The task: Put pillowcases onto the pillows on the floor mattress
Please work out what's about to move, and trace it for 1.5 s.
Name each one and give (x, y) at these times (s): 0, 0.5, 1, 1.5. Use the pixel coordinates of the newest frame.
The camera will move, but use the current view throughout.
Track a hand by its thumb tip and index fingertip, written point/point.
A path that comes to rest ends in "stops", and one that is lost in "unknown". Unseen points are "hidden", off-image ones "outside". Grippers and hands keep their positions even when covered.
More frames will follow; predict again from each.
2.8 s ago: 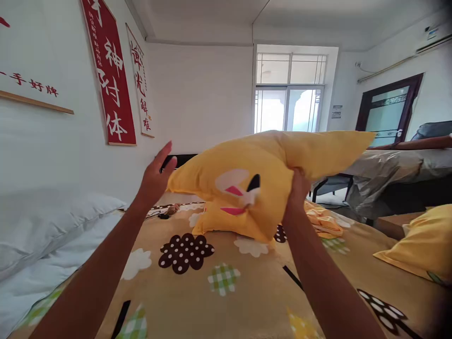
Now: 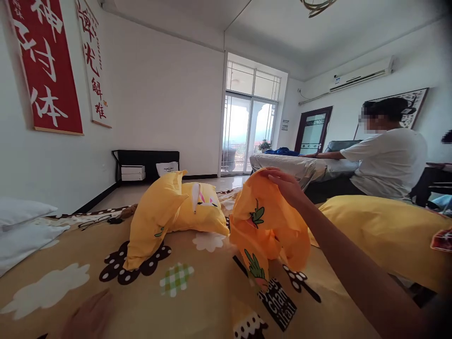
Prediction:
yellow carrot-print pillowcase: (268, 224) (233, 313) (181, 320) (174, 298)
left hand: (117, 314)/(119, 302) (194, 302)/(198, 289) (146, 279)/(145, 281) unknown
right hand: (268, 177)/(262, 174) (226, 258)/(220, 231) outside/(218, 291) (277, 257)/(274, 262)

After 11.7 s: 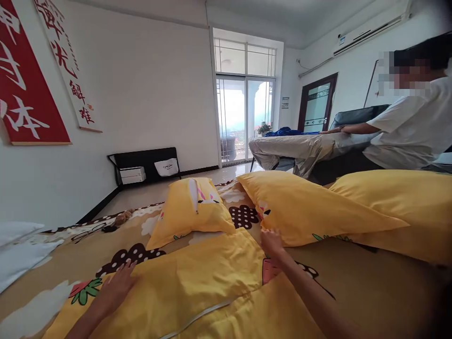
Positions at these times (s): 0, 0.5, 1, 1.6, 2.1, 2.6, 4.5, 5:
yellow carrot-print pillowcase: (194, 294) (178, 292) (180, 292) (176, 298) (181, 299) outside stops
right hand: (258, 237)/(259, 233) (242, 225)/(245, 225) (225, 231)/(222, 231) (231, 240)/(231, 235) (221, 246)/(221, 237) (197, 282)/(196, 265) unknown

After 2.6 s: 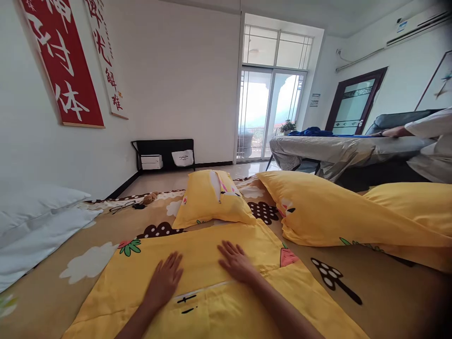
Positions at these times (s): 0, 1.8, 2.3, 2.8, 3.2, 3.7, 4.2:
yellow carrot-print pillowcase: (208, 287) (208, 287) (208, 287) (208, 287) (208, 287) (209, 306) (212, 306)

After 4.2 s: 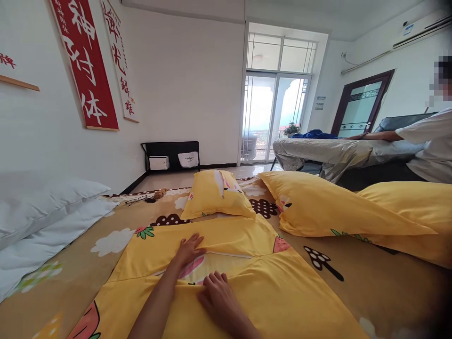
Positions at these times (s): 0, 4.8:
yellow carrot-print pillowcase: (215, 280) (157, 289)
white pillow: (44, 200) (281, 258)
left hand: (205, 249)/(203, 238) (234, 236)/(238, 222)
right hand: (204, 295)/(203, 294) (235, 216)/(231, 173)

